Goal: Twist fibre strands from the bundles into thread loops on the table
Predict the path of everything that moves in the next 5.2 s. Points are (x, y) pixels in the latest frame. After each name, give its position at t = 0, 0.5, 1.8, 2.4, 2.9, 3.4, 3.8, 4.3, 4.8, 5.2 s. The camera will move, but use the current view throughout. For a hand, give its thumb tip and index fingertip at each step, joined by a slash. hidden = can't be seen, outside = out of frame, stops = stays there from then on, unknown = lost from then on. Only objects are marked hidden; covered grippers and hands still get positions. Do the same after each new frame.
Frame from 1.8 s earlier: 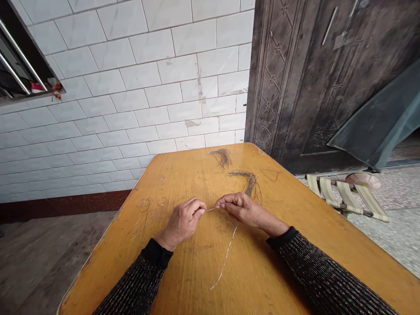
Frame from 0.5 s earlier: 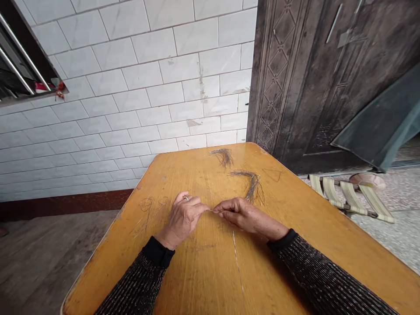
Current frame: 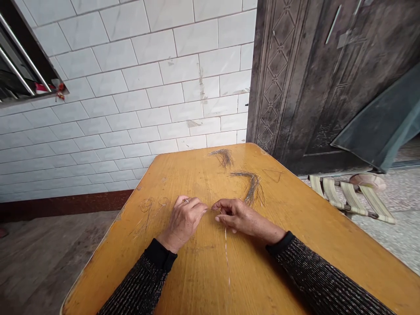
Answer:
thin wiry strand: (226, 236) (232, 238) (239, 235) (245, 237) (240, 229) (229, 230) (229, 233) stops
left hand: (205, 209)/(209, 210) (200, 208)/(209, 208) (203, 207)/(206, 209) (200, 207)/(203, 209) (201, 203)/(203, 203) (204, 204)/(206, 205) (203, 204)/(202, 205) (201, 200)/(203, 205) (198, 198)/(200, 203) (195, 196)/(199, 202)
right hand: (217, 219)/(212, 215) (219, 214)/(211, 211) (221, 206)/(214, 210) (220, 211)/(214, 215) (222, 199)/(216, 205) (215, 208)/(207, 213) (212, 211)/(205, 215) (213, 207)/(208, 214) stops

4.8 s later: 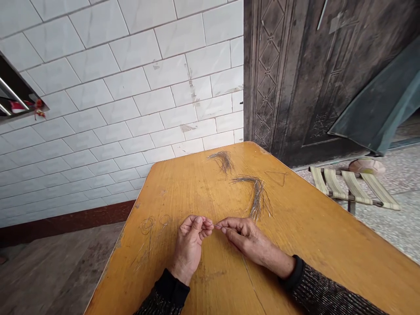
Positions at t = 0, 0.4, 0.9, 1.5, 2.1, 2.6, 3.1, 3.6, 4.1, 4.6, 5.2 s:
thin wiry strand: (242, 257) (244, 258) (233, 253) (233, 258) (227, 266) (228, 267) (226, 261) (227, 266) (229, 263) (234, 245) (242, 234)
left hand: (202, 218)/(205, 223) (199, 216)/(204, 222) (193, 215)/(200, 219) (204, 224)/(208, 217) (209, 227)/(213, 230) (214, 229)/(217, 234) (225, 235)/(228, 242) (232, 242)/(233, 244) (234, 243)/(231, 247) (238, 251)/(233, 254) (242, 262)/(238, 265)
right hand: (221, 230)/(216, 236) (221, 230)/(217, 237) (220, 229)/(219, 238) (219, 228)/(224, 236) (217, 238)/(224, 242) (219, 235)/(224, 241) (222, 221)/(226, 229) (222, 222)/(227, 229) (227, 216)/(232, 223) (236, 207)/(240, 213) (246, 196)/(251, 201)

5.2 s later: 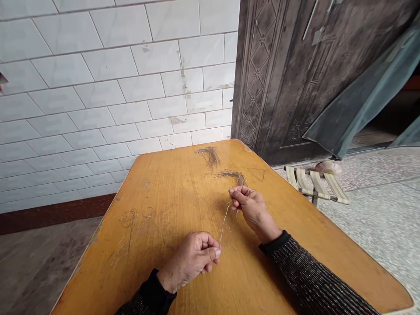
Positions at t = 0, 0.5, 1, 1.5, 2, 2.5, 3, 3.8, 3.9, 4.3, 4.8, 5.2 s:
thin wiry strand: (223, 225) (248, 197) (247, 191) (247, 190) (246, 190) hidden hidden hidden hidden hidden hidden hidden
thin wiry strand: (148, 215) (148, 215) (148, 215) (148, 215) (148, 215) (148, 215) (167, 220) (207, 229) (206, 229) (219, 241) (216, 246) (217, 238)
left hand: (221, 251)/(218, 254) (209, 235)/(209, 242) (206, 236)/(209, 242) (206, 236)/(210, 242) (206, 236)/(209, 242) (190, 223)/(194, 224) (146, 222)/(149, 224) (206, 221)/(204, 225) (204, 220)/(203, 223) (198, 216)/(198, 221) (206, 222)/(210, 228) (202, 224)/(202, 218)
right hand: (230, 189)/(234, 195) (243, 176)/(248, 182) (243, 175)/(241, 179) (244, 176)/(242, 180) (243, 176)/(241, 180) (223, 198)/(221, 199) (219, 205)/(215, 207) (206, 211)/(210, 222) (206, 212)/(209, 223) (209, 207)/(212, 219) (205, 220)/(204, 221) (211, 215)/(206, 217)

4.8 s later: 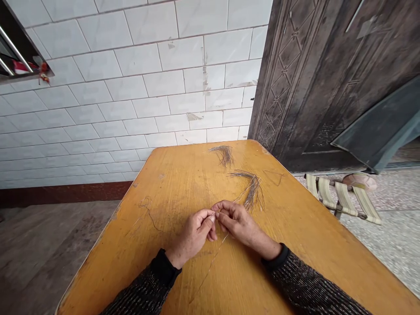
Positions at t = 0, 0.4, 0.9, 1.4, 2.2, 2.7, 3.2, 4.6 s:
thin wiry strand: (223, 240) (225, 233) (238, 240) (233, 237) (230, 243) (237, 246) (236, 242) (232, 240)
left hand: (215, 216)/(218, 222) (211, 217)/(211, 212) (207, 213)/(208, 220) (201, 208)/(202, 214) (204, 215)/(204, 220) (204, 221)/(204, 227) (201, 210)/(203, 215) (204, 215)/(207, 213)
right hand: (215, 213)/(213, 215) (221, 210)/(216, 212) (224, 214)/(219, 221) (223, 213)/(220, 217) (222, 219)/(218, 223) (225, 222)/(221, 228) (226, 214)/(225, 219) (225, 217)/(222, 221)

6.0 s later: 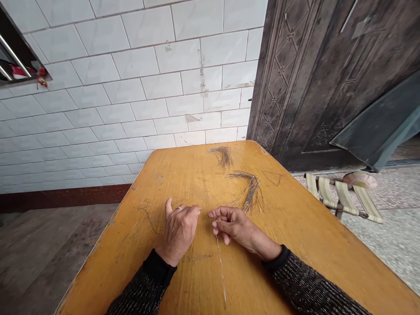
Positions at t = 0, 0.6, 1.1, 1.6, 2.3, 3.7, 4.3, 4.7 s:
thin wiry strand: (217, 241) (220, 243) (222, 251) (216, 248) (223, 246) (232, 240) (233, 242) (236, 243)
left hand: (197, 213)/(201, 213) (198, 216)/(203, 216) (203, 214)/(206, 218) (199, 211)/(202, 214) (199, 208)/(202, 212) (208, 213)/(212, 206) (204, 215)/(211, 212) (201, 213)/(207, 212)
right hand: (210, 223)/(210, 219) (209, 222)/(212, 221) (208, 224)/(211, 226) (205, 226)/(211, 232) (208, 225)/(209, 230) (216, 206)/(214, 211) (217, 208)/(218, 216) (217, 209)/(217, 214)

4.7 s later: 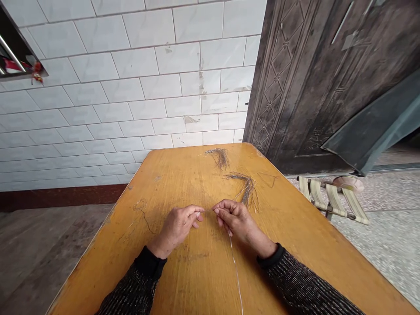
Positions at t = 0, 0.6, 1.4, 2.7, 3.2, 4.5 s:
thin wiry strand: (231, 242) (232, 233) (238, 240) (243, 242) (243, 228) (230, 213)
left hand: (197, 213)/(204, 213) (185, 197)/(190, 199) (195, 212)/(200, 215) (200, 217)/(201, 222) (189, 207)/(190, 210) (224, 235)/(223, 238)
right hand: (213, 209)/(214, 215) (218, 202)/(218, 207) (216, 209)/(218, 215) (217, 213)/(218, 218) (225, 198)/(226, 205) (233, 193)/(237, 202)

